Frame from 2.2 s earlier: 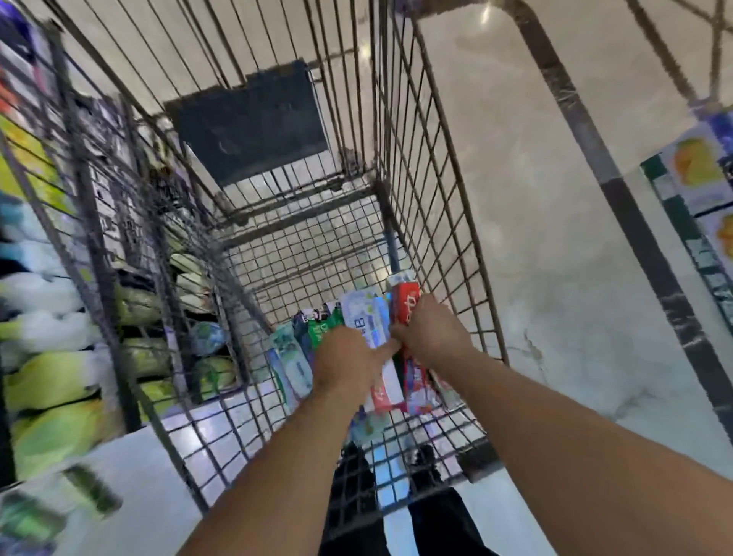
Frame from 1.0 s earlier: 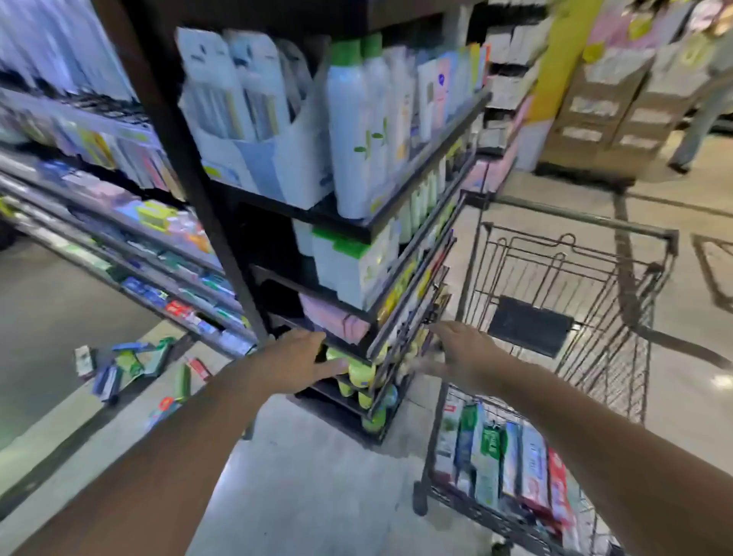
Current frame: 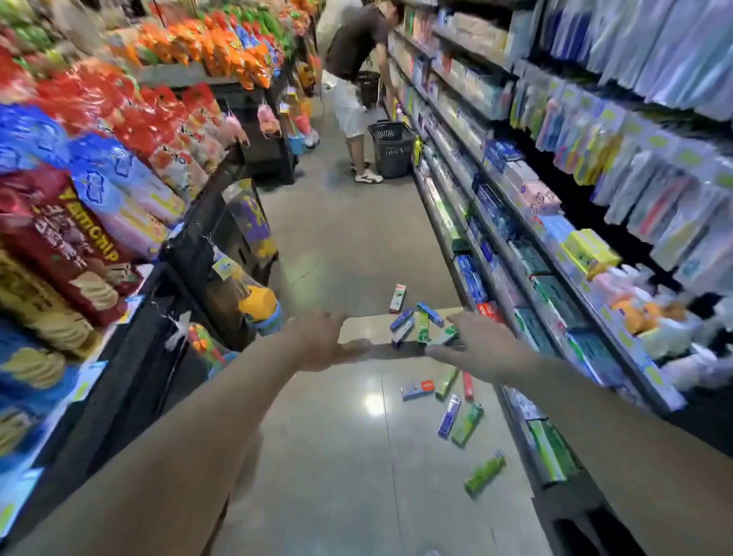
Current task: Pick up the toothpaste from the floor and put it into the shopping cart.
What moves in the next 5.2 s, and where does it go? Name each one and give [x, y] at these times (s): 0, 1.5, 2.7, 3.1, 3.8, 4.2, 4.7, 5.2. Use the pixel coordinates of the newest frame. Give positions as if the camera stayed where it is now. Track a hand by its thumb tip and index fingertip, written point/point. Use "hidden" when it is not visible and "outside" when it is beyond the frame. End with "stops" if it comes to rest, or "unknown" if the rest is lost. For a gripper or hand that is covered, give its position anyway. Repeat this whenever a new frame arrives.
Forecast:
white toothpaste box with red logo: [397, 298] [397, 298] [397, 298] [398, 299] [415, 249] [441, 203] [452, 283] [572, 491]
green, blue and pink Darlie toothpaste box: [403, 331] [403, 331] [403, 331] [403, 330] [420, 276] [438, 230] [412, 322] outside
left hand: [373, 345]/[344, 320] [359, 166]/[354, 165] [402, 275]/[395, 274] [406, 302]/[395, 299] [415, 253]/[423, 246] [438, 212]/[469, 202] [444, 297]/[511, 293] [562, 510]/[704, 550]
right hand: [424, 351]/[450, 333] [373, 169]/[392, 169] [412, 289]/[423, 299] [401, 321]/[410, 329] [420, 267]/[428, 277] [440, 216]/[445, 230] [422, 309]/[411, 308] [512, 543]/outside

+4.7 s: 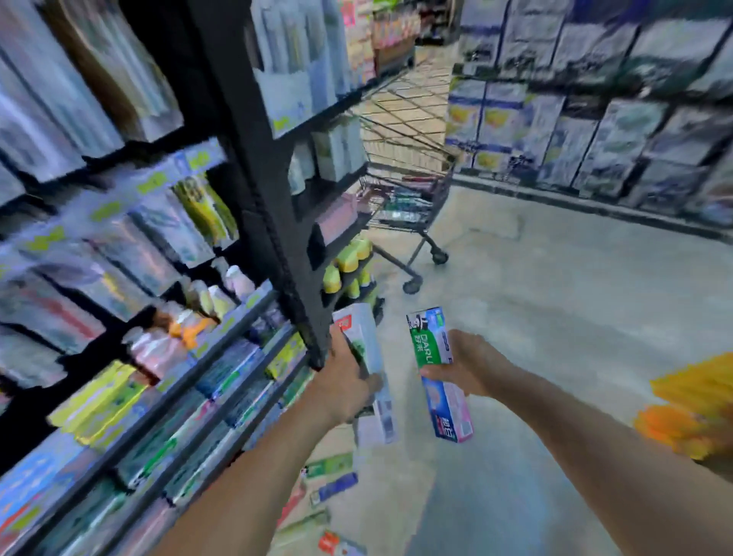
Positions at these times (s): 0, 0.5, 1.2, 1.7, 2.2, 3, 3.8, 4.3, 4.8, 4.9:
white toothpaste box with red logo: [365, 374] [429, 230] [464, 142] [440, 123] [406, 125] [409, 186] [423, 136] hidden hidden hidden
green, blue and pink Darlie toothpaste box: [440, 374] [489, 243] [503, 150] [468, 124] [429, 129] [413, 193] [428, 131] hidden hidden hidden
left hand: [385, 372]/[336, 312] [438, 233]/[403, 198] [471, 146]/[444, 126] [443, 127]/[416, 116] [409, 131]/[382, 128] [416, 191]/[392, 193] [404, 138]/[383, 156] [479, 181]/[463, 226] [551, 297]/[567, 354] [542, 319]/[560, 382]
right hand: [423, 371]/[445, 363] [474, 233]/[491, 230] [492, 139]/[506, 140] [459, 117]/[467, 115] [421, 126]/[427, 124] [409, 188]/[409, 186] [407, 124]/[396, 133] [443, 182]/[423, 189] [490, 267]/[444, 287] [488, 284]/[438, 311]

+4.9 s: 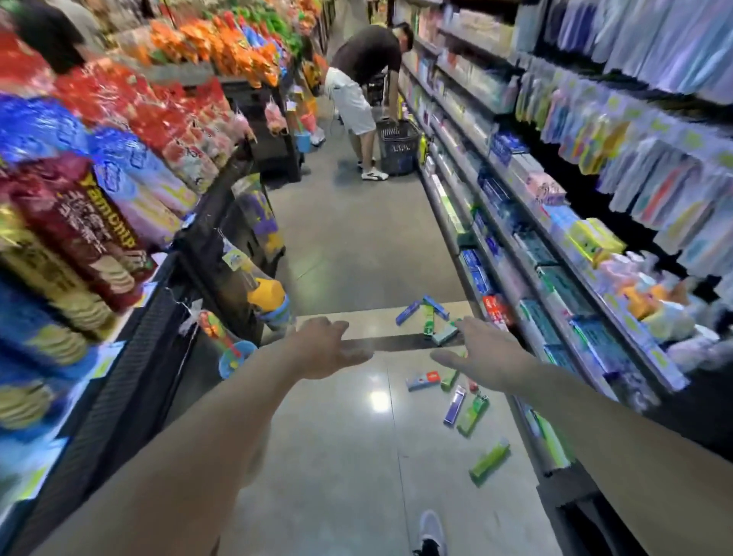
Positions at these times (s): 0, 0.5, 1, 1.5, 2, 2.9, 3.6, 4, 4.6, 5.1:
dark blue toothpaste box: [407, 313] [407, 313] [407, 313] [407, 313] [407, 313] [408, 311] [413, 298] [427, 228] [451, 244] [440, 378]
lime green Darlie toothpaste box: [428, 321] [428, 321] [428, 321] [428, 321] [428, 321] [428, 321] [431, 297] [446, 226] [414, 243] [355, 390]
left hand: [369, 351]/[343, 324] [372, 244]/[352, 233] [340, 205]/[331, 199] [365, 180]/[362, 178] [413, 166]/[413, 168] [419, 297]/[412, 295] [421, 284]/[420, 283] [436, 213]/[437, 208] [448, 225]/[457, 225] [430, 360]/[448, 358]
right hand: [430, 350]/[454, 327] [413, 241]/[428, 230] [378, 211]/[398, 204] [393, 192]/[416, 193] [427, 177]/[448, 184] [428, 298]/[441, 303] [427, 293]/[436, 298] [440, 218]/[449, 230] [423, 237]/[412, 243] [374, 373]/[352, 399]

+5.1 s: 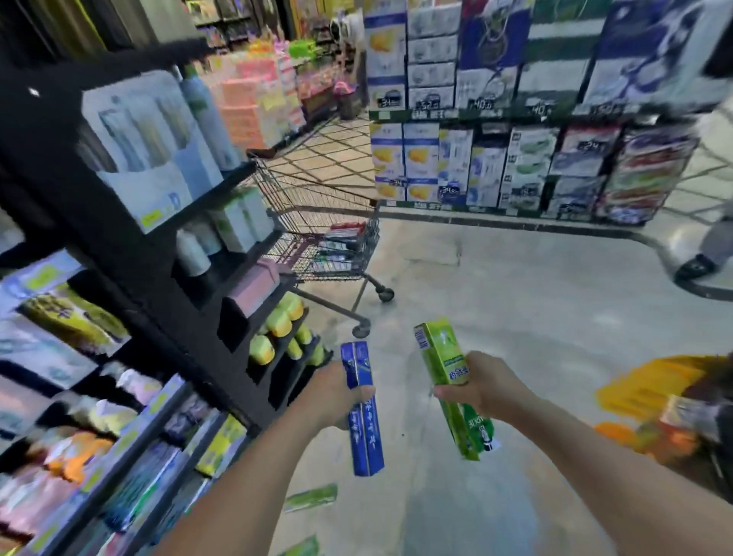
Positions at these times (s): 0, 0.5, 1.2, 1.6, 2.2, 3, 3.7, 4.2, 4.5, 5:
dark blue toothpaste box: [362, 408] [370, 265] [378, 198] [341, 197] [336, 231] [337, 212] hidden hidden hidden hidden
lime green Darlie toothpaste box: [455, 390] [424, 254] [415, 180] [369, 177] [345, 212] [342, 210] hidden hidden hidden hidden
left hand: [372, 388]/[353, 388] [379, 249]/[373, 250] [385, 185]/[376, 192] [343, 187]/[336, 195] [333, 230]/[328, 227] [328, 209]/[325, 226] [342, 223]/[331, 270] [446, 344]/[443, 398] [421, 438]/[432, 534] outside
right hand: [432, 392]/[459, 384] [408, 254]/[428, 250] [404, 180]/[417, 177] [361, 179]/[368, 178] [344, 214]/[349, 212] [336, 208]/[338, 210] [334, 225]/[308, 231] [403, 316]/[364, 335] [380, 403]/[327, 437] outside

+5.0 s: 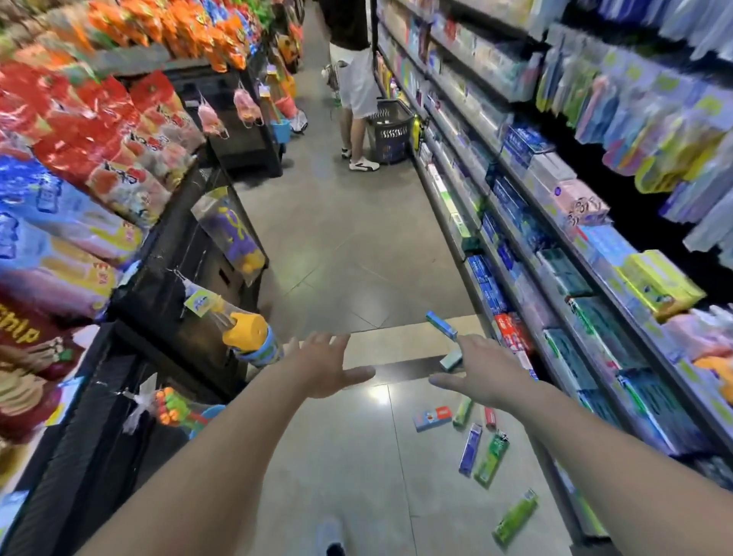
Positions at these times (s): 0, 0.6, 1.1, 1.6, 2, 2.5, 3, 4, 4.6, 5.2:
bright blue and green toothpaste box: [442, 326] [442, 326] [442, 326] [442, 326] [442, 326] [442, 326] [444, 321] [498, 211] [508, 423] outside
white and green Darlie toothpaste box: [452, 359] [452, 359] [452, 359] [452, 359] [452, 359] [452, 359] [462, 351] [484, 258] [446, 536] outside
left hand: [371, 368]/[345, 332] [335, 245]/[330, 233] [390, 199]/[388, 195] [448, 193]/[456, 193] [460, 232]/[469, 235] [440, 314]/[447, 311] [445, 322]/[447, 319] [496, 219]/[505, 209] [499, 439]/[523, 432] outside
right hand: [428, 375]/[456, 344] [371, 260]/[403, 242] [409, 215]/[436, 213] [460, 192]/[493, 213] [465, 249]/[486, 266] [449, 334]/[458, 342] [455, 351]/[461, 356] [469, 225]/[485, 269] [429, 475]/[422, 535] unknown

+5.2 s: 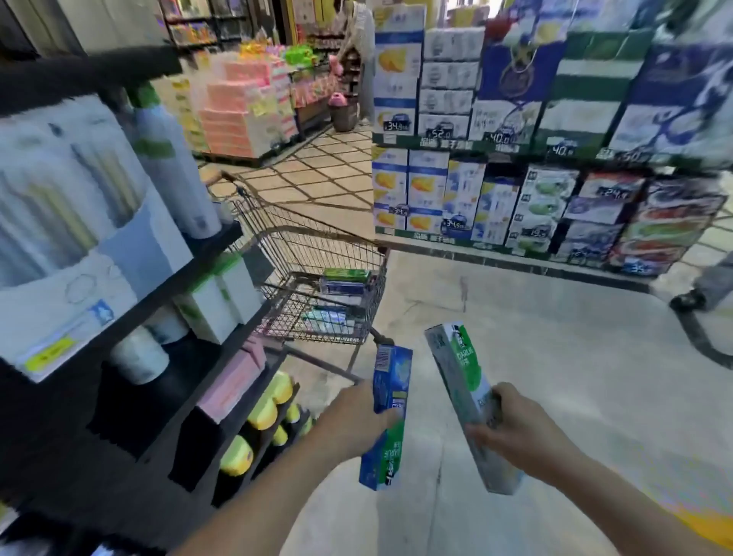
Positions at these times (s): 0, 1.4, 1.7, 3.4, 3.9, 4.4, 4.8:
bright blue and green toothpaste box: [386, 417] [338, 258] [336, 286] hidden hidden hidden hidden
white and green Darlie toothpaste box: [473, 407] [359, 240] [347, 265] hidden hidden hidden hidden
left hand: [403, 409]/[391, 401] [340, 267]/[335, 268] [335, 290]/[334, 299] outside outside outside outside
right hand: [467, 433]/[487, 412] [366, 248]/[366, 241] [351, 270]/[350, 268] unknown

